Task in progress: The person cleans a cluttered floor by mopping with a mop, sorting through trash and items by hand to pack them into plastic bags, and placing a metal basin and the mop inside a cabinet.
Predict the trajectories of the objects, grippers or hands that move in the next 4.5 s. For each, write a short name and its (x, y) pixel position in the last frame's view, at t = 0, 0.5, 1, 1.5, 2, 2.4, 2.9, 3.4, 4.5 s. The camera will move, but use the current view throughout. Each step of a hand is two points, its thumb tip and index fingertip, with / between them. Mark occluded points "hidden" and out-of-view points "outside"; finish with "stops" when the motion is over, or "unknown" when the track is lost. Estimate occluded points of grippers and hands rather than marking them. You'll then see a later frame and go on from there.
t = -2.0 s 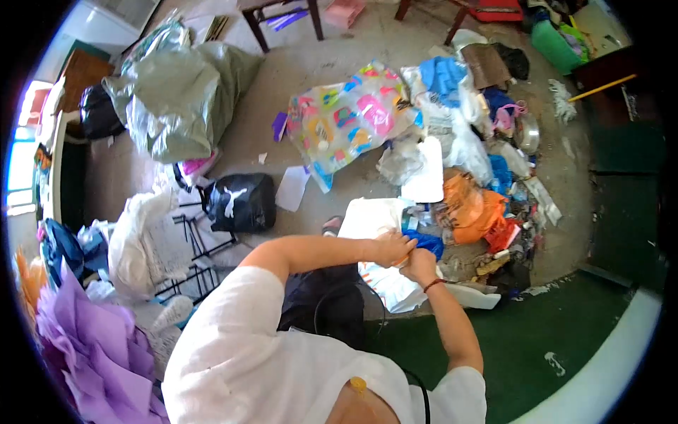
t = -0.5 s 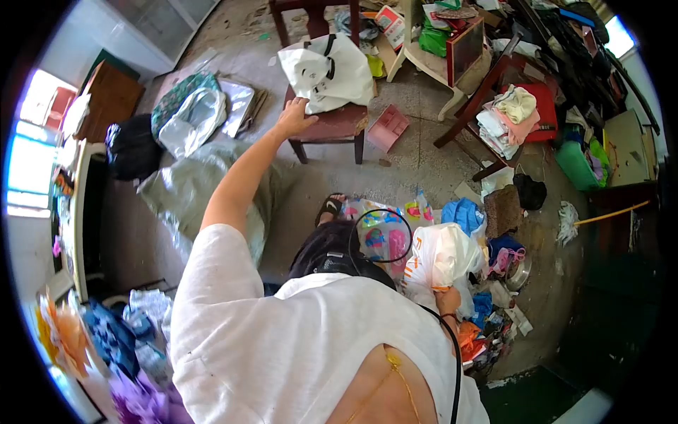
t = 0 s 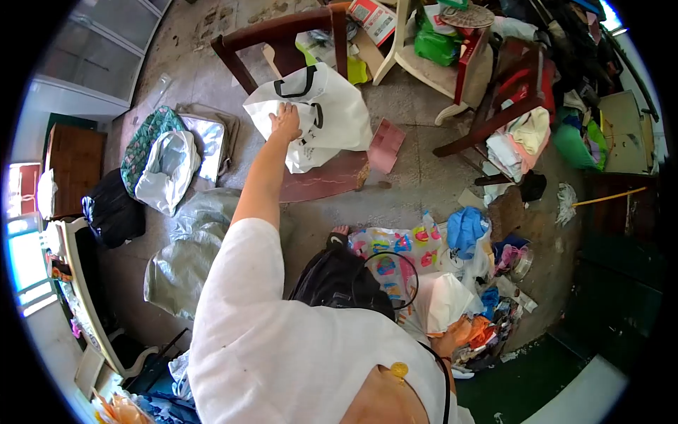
white plastic bag with orange lettering: (445, 302) (442, 275) (472, 222) (487, 131) (299, 90) (317, 170) (330, 156) (334, 166) (293, 132)
white tote bag with black handles: (312, 117) (308, 115) (324, 148) (323, 150) (299, 162) (280, 162) (292, 142) (326, 141) (316, 165)
left hand: (298, 131)/(293, 107) (293, 129)/(300, 123) (306, 193)/(306, 180) (321, 213)/(327, 206) (281, 187)/(287, 182) (263, 193)/(263, 188) (278, 174)/(282, 167) (292, 146)/(289, 138) (233, 118)/(224, 126)
right hand: (431, 335)/(440, 335) (439, 315)/(451, 307) (475, 266)/(486, 260) (510, 203)/(521, 189) (352, 118)/(353, 101) (371, 187)/(363, 176) (373, 176)/(372, 169) (357, 186)/(357, 180) (323, 128)/(325, 129)

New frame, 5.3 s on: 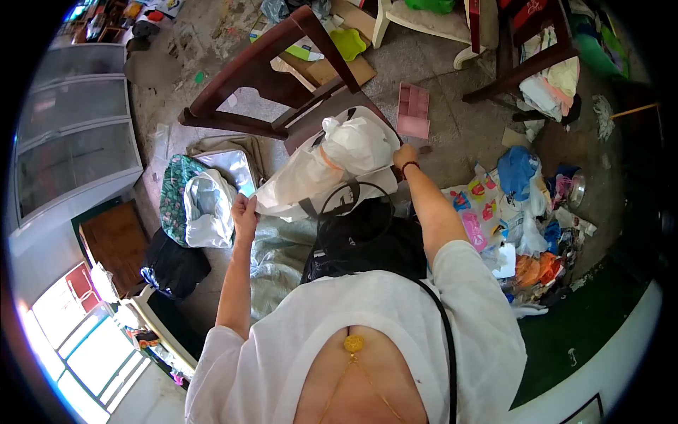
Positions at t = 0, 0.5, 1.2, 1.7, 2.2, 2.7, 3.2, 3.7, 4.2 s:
white plastic bag with orange lettering: (350, 146) (334, 116) hidden hidden hidden hidden hidden hidden hidden
white tote bag with black handles: (318, 180) (284, 133) (317, 141) (326, 142) stops
clear storage bag with colorful print: (475, 212) (475, 212) (475, 212) (475, 212) (475, 212) (460, 229) (494, 267) (513, 307) (534, 313)
left hand: (255, 196)/(249, 206) (209, 202)/(207, 207) (252, 156)/(251, 161) (441, 194)/(439, 179) (438, 212)/(442, 210) (419, 199)/(421, 199) (464, 230)/(467, 228) (500, 322)/(525, 317) (559, 304)/(561, 300)
right hand: (394, 148)/(399, 151) (383, 106)/(387, 112) (441, 261)/(439, 261) (400, 304)/(395, 303) (434, 278)/(431, 279) (438, 257)/(439, 257) (488, 300)/(487, 300) (544, 342)/(545, 337) (564, 360)/(564, 357)

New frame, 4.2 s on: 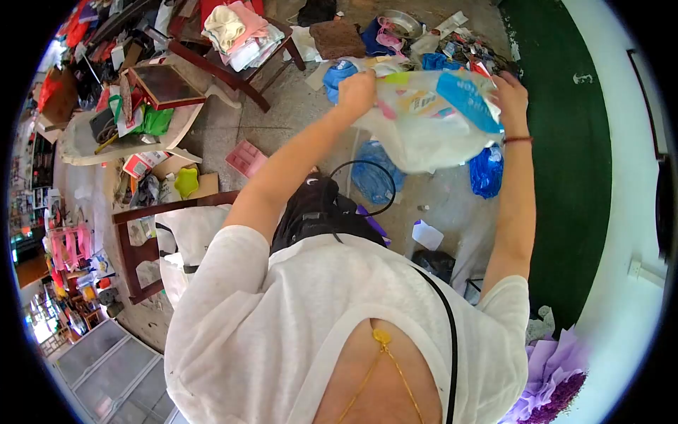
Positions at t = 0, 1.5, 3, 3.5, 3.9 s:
clear storage bag with colorful print: (429, 119) (330, 34) (246, 34) (235, 62) (253, 79)
stack of cream and pink towels: (231, 25) (231, 25) (228, 27) (210, 9) (233, 16)
left hand: (371, 85)/(369, 81) (285, 28)/(275, 39) (232, 72)/(245, 81) (221, 93)/(236, 101) (220, 84)/(230, 90)
right hand: (494, 77)/(495, 76) (332, 1)/(339, 6) (234, 22)/(242, 26) outside (248, 4)/(243, 15)

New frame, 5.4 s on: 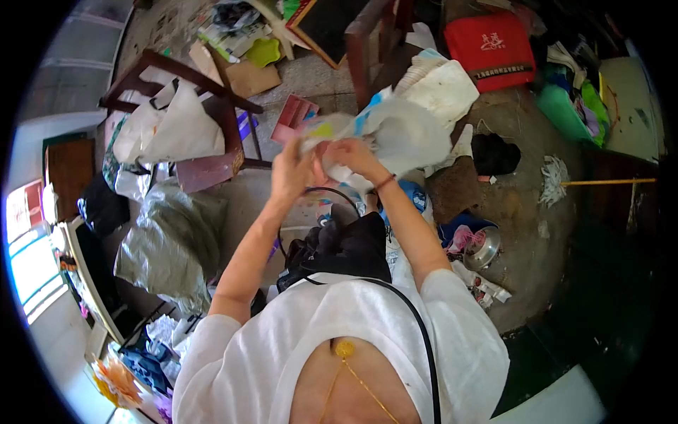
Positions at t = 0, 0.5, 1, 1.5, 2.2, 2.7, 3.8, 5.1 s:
clear storage bag with colorful print: (381, 138) (345, 163) (347, 160) (352, 159) (324, 149) (363, 182) (462, 123) (413, 77)
stack of white and pale blue towels: (436, 87) (435, 93) (433, 90) (428, 87) hidden hidden (591, 220) hidden
left hand: (312, 149)/(309, 147) (302, 161)/(296, 172) (306, 154)/(306, 163) (316, 151)/(315, 163) (347, 142)/(345, 134) (373, 208)/(375, 190) (588, 8)/(587, 27) (533, 135)/(534, 122)
right hand: (335, 150)/(334, 152) (448, 111)/(455, 128) (439, 106)/(435, 112) (437, 102)/(430, 102) unknown

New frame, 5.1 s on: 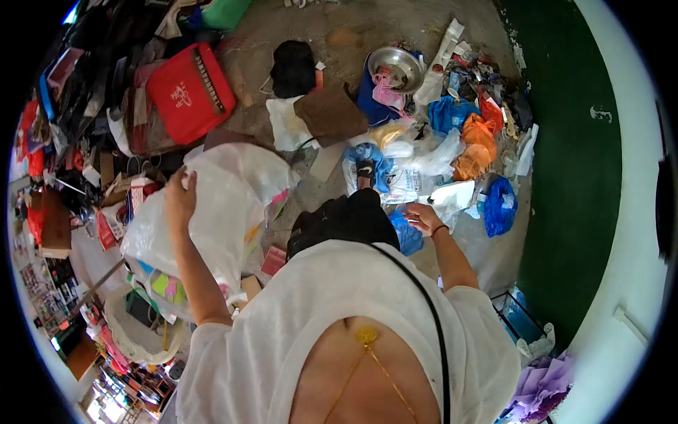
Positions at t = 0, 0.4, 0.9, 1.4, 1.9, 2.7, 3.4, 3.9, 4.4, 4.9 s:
clear storage bag with colorful print: (212, 223) (186, 215) stops
metal basin: (395, 71) (395, 71) (394, 70) (395, 81) (432, 139) (413, 192) (452, 129) (448, 211) (466, 179) (472, 110)
left hand: (192, 174)/(184, 167) (274, 166)/(272, 164) (273, 179)/(272, 183) (269, 181)/(270, 187) (253, 166)/(254, 172) (391, 87)/(387, 79) (328, 101)/(324, 98) (291, 151)/(292, 154) (304, 122)/(306, 127) (290, 49)/(287, 53)
right hand: (408, 207)/(404, 207) (416, 143)/(416, 147) (395, 97)/(397, 94) (391, 86)/(392, 86) (459, 156)/(463, 156) (423, 203)/(419, 211) (448, 147)/(454, 144) (476, 211)/(467, 216) (495, 184)/(484, 192) (473, 92)/(482, 105)

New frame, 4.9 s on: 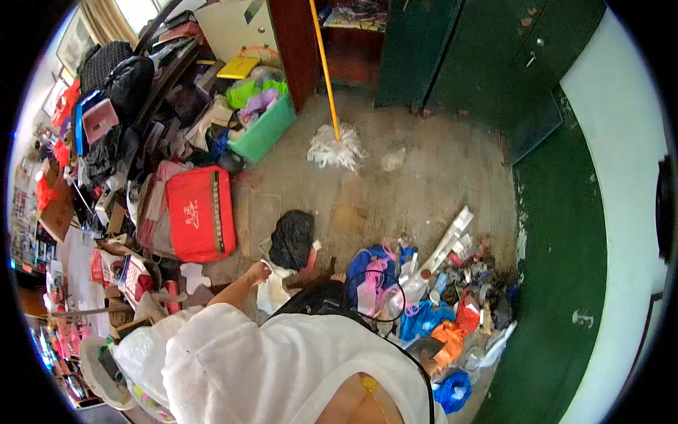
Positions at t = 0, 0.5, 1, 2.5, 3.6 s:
metal basin: (424, 353) (418, 199) (377, 99) outside hidden
mop with yellow handle: (335, 122) (335, 122) (335, 122) (335, 122) (360, 98)
left hand: (269, 279)/(267, 279) (352, 184)/(353, 189) (283, 177)/(286, 179) (417, 136)/(420, 140) (474, 136)/(473, 139)
right hand: (423, 350)/(430, 358) (418, 214)/(431, 218) (385, 107)/(393, 108) (334, 0)/outside (346, 58)/(350, 61)

